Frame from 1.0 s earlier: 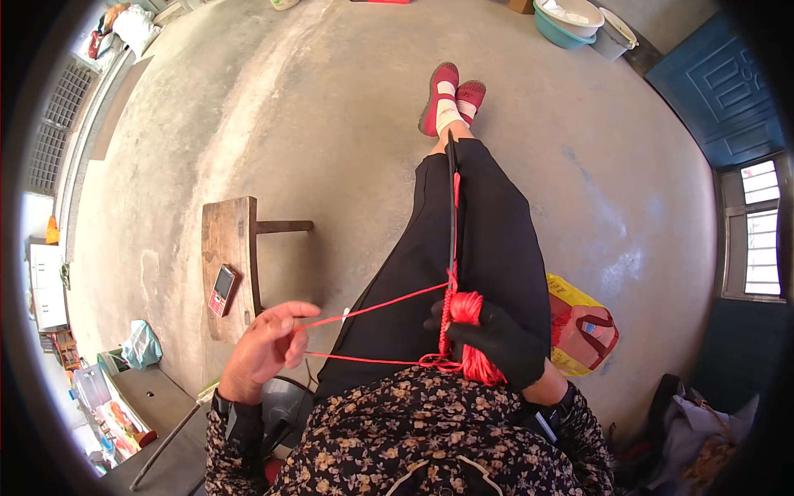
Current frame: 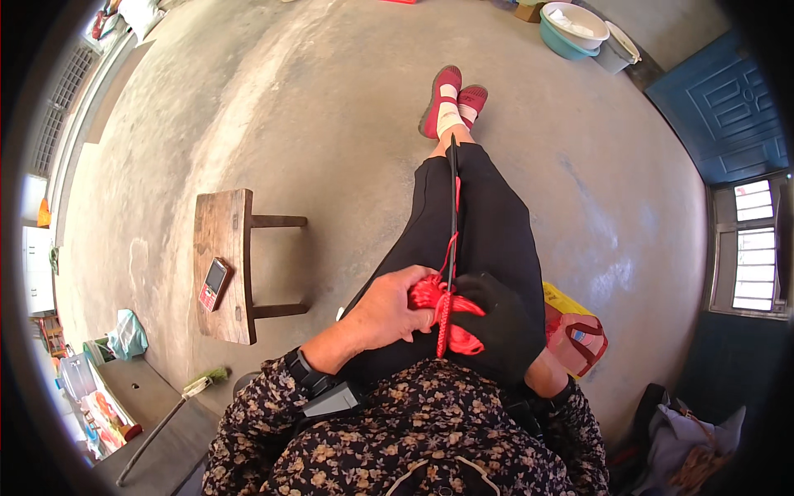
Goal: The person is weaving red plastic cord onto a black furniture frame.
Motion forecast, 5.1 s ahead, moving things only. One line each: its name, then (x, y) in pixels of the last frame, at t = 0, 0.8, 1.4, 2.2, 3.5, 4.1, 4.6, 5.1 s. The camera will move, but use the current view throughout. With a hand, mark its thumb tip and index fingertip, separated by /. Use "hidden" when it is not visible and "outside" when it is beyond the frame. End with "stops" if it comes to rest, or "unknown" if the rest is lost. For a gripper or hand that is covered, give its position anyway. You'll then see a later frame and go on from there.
bundle of red plastic cord: (444, 311) (116, 232) (398, 293) (420, 310) (466, 332) (467, 312) (374, 239) (259, 232)
left hand: (438, 314)/(439, 282) (61, 211)/(88, 165) (429, 310)/(420, 273) (398, 313)/(411, 294) (315, 359)/(317, 377) (428, 301)/(438, 279) (349, 224)/(362, 205) (229, 203)/(240, 162)
right hand: (452, 316)/(453, 286) (447, 275)/(445, 254) (524, 293)/(512, 318) (455, 313)/(456, 300) (444, 326)/(424, 321) (480, 322)/(480, 298) (490, 280)/(507, 242) (517, 268)/(506, 225)

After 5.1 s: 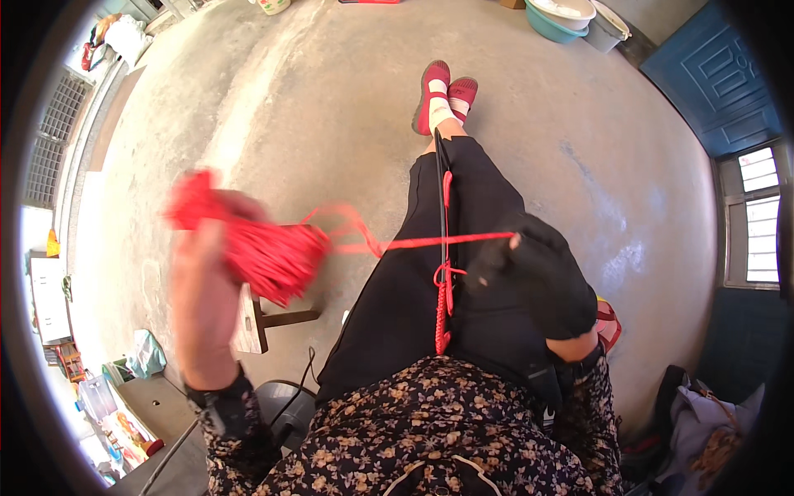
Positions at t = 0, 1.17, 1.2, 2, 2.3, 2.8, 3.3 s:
bundle of red plastic cord: (246, 242) (442, 301) (444, 302) (513, 320) (467, 322) (567, 286) (433, 304)
left hand: (214, 218)/(225, 178) (428, 306)/(430, 287) (430, 305)/(430, 283) (342, 247)/(383, 272) (342, 349)/(345, 367) (353, 268)/(384, 265) (428, 307)/(426, 274)
right hand: (505, 258)/(490, 215) (457, 322)/(463, 302) (457, 322)/(462, 300) (495, 303)/(489, 285) (447, 309)/(435, 309) (580, 259)/(572, 239) (447, 312)/(444, 272)

